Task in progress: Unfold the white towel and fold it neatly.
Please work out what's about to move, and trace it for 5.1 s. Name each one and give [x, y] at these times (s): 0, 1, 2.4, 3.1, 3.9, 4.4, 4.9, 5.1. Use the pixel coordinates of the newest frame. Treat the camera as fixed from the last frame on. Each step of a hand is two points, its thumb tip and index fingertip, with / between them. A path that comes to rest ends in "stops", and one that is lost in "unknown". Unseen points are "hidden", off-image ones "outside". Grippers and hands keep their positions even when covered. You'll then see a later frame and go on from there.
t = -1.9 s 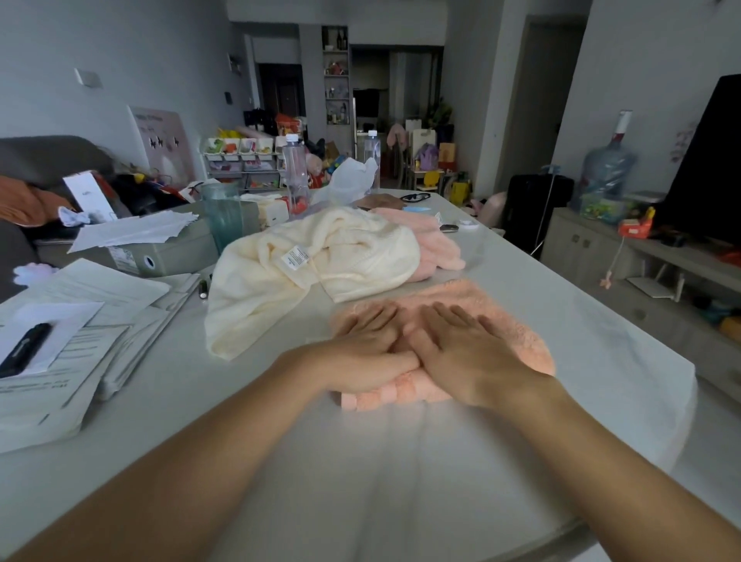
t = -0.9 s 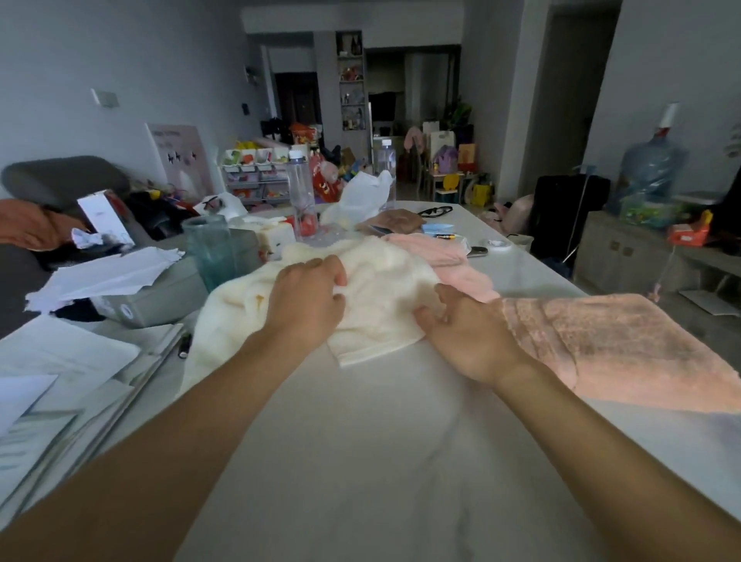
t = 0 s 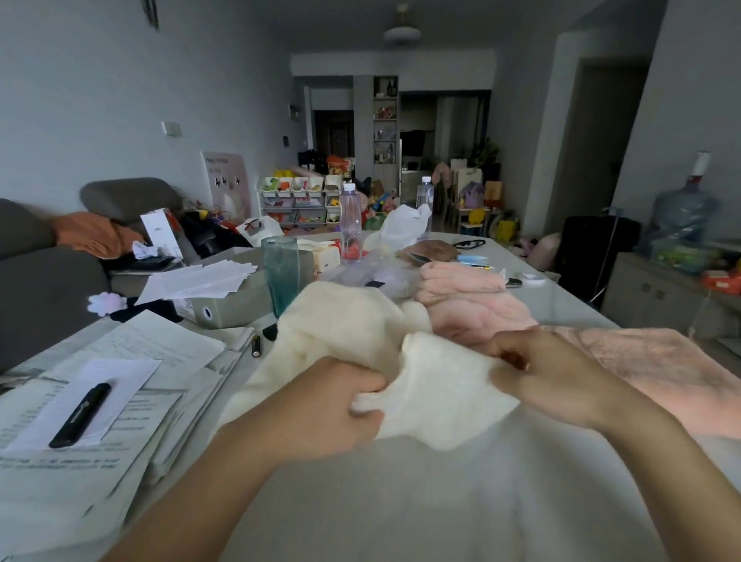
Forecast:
white towel: [365, 359] [451, 433] [383, 544] outside [357, 542] [359, 472] [406, 447] [414, 461]
left hand: [376, 405]/[346, 398] [272, 434]/[270, 402] [216, 458]/[236, 457] [212, 370]/[227, 375] [243, 400]/[233, 410] unknown
right hand: [496, 375]/[483, 377] [604, 371]/[594, 347] outside/[507, 556] [421, 506]/[426, 506] [496, 376]/[496, 363] [498, 371]/[521, 360] [658, 336]/[659, 330] [651, 344]/[668, 346]

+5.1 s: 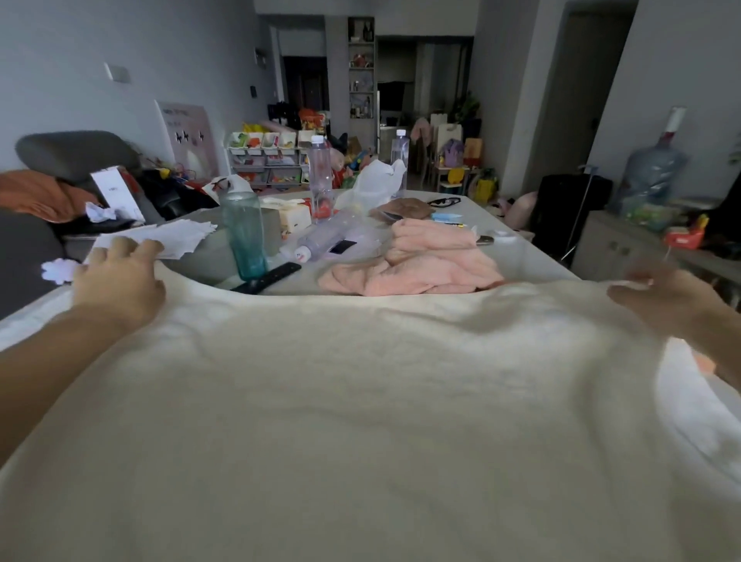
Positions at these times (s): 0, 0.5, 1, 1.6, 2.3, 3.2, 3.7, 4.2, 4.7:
white towel: [376, 411] [397, 450] [397, 450] [389, 462] [401, 453] [456, 424] [402, 432] [306, 423] [189, 481]
left hand: [153, 286]/[151, 256] [378, 424]/[367, 376] outside/[422, 553] outside outside outside outside/[710, 431] [128, 454]/[133, 446] outside
right hand: [609, 294]/[623, 296] [496, 396]/[499, 358] outside/[689, 519] outside outside [595, 293]/[602, 293] [581, 214]/[572, 223] [261, 205]/[261, 207] [107, 309]/[108, 313]

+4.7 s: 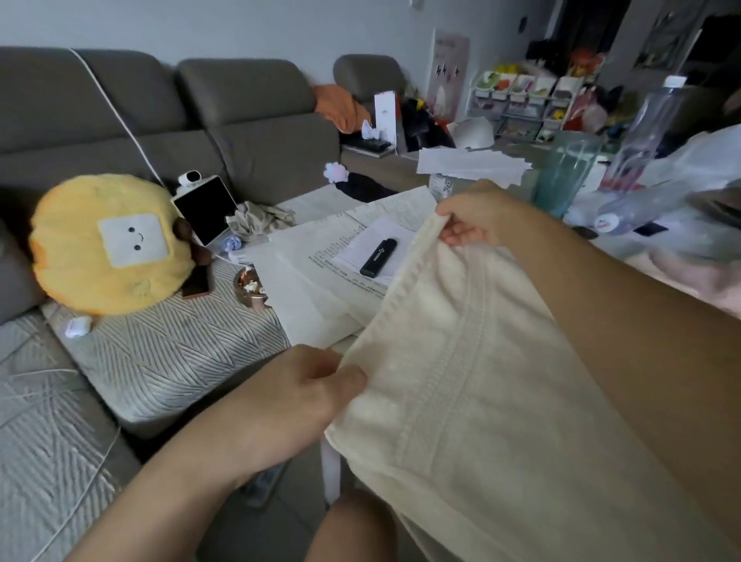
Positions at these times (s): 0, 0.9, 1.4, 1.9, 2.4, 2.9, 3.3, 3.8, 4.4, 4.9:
white towel: [498, 400] [538, 432] [551, 434] [563, 396] [543, 389] [508, 405] [530, 408] [530, 408] [585, 449] [597, 458]
left hand: [364, 369]/[369, 404] [421, 334]/[417, 333] [360, 333]/[350, 290] [321, 371]/[333, 375] [311, 373]/[321, 351] [309, 368]/[308, 375] [304, 367]/[322, 300] [643, 546]/[609, 415] outside/[614, 531] [363, 475]/[410, 429]
right hand: [439, 217]/[437, 220] [412, 251]/[420, 232] [426, 276]/[433, 250] [351, 419]/[328, 414] [284, 371]/[283, 362] [403, 289]/[390, 266] [525, 345]/[527, 302] outside outside outside

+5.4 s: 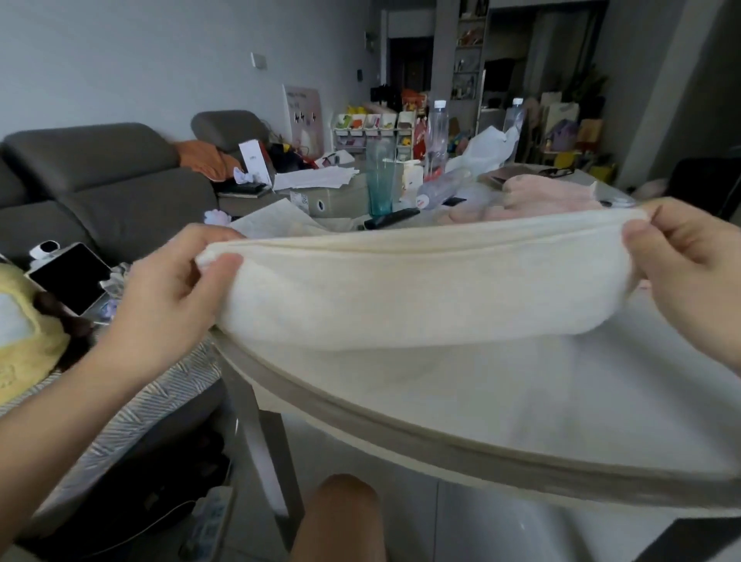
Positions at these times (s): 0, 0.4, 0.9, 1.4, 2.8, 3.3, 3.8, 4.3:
white towel: [423, 284] [412, 279] [437, 275] [475, 274] [482, 270] [473, 275] [473, 275] [497, 271]
left hand: [230, 254]/[242, 246] [303, 219]/[301, 227] [323, 223]/[317, 230] [377, 209]/[370, 215] [356, 247]/[348, 235] [441, 264]/[427, 244] [452, 253]/[445, 236] [391, 247]/[368, 244]
right hand: [636, 208]/[608, 235] [508, 221]/[502, 226] [527, 238]/[540, 240] [592, 232]/[598, 251] [627, 265]/[627, 274] [481, 270]/[486, 249] [490, 258]/[498, 237] [412, 284]/[417, 250]

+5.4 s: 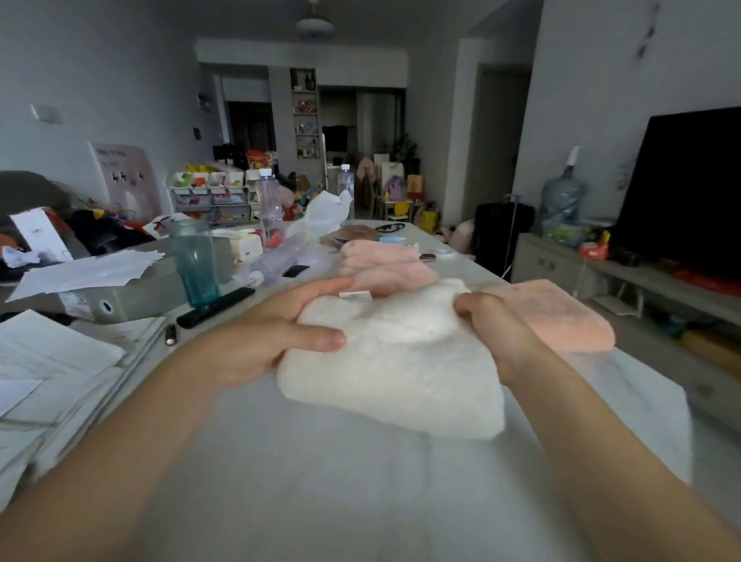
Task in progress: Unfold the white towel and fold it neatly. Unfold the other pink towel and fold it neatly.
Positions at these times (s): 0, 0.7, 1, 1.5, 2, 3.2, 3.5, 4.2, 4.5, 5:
white towel: [396, 359] [342, 380] [339, 375] [343, 379] [348, 387] [374, 364] [442, 279] [527, 289] stops
light pink towel: [382, 267] [382, 267] [382, 267] [382, 267] [382, 267] [382, 267] [384, 268] [389, 271] [375, 250] [366, 336]
left hand: [344, 345]/[358, 285] [296, 301]/[315, 303] [287, 321]/[290, 288] [277, 308]/[281, 317] [313, 304]/[308, 271] [319, 329]/[327, 332] [385, 258]/[389, 240] [392, 301]/[384, 267] [356, 245]/[345, 226] [307, 341]/[295, 330]
right hand: [454, 312]/[442, 307] [395, 317]/[392, 309] [396, 317]/[403, 306] [403, 310]/[413, 313] [409, 315]/[408, 348] [427, 308]/[415, 321] [492, 237]/[484, 243] [472, 263]/[475, 248] [389, 269]/[384, 286] [413, 309]/[395, 309]

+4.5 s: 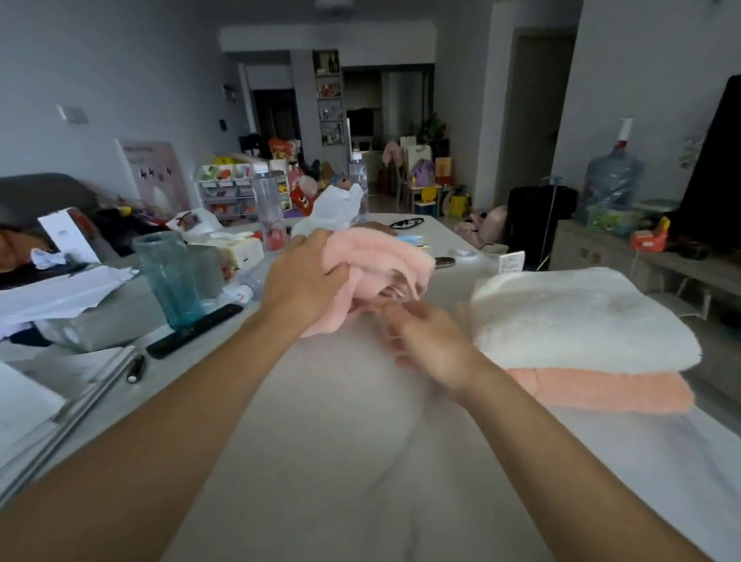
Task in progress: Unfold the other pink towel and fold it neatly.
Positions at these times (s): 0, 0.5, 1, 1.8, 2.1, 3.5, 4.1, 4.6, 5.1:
light pink towel: [365, 272] [354, 392] [281, 415] [282, 479] [304, 479] [308, 460] [280, 240] [281, 231] [243, 65]
left hand: [346, 263]/[333, 238] [268, 400]/[265, 374] [120, 413]/[85, 451] [180, 341]/[198, 355] [229, 394]/[237, 412] [161, 416]/[193, 405] outside outside outside
right hand: [379, 301]/[375, 319] [410, 354]/[389, 350] [422, 325]/[424, 317] [385, 363]/[388, 376] [373, 340]/[375, 351] [436, 389]/[408, 339] [423, 10]/[443, 1] [454, 31]/[480, 32] outside

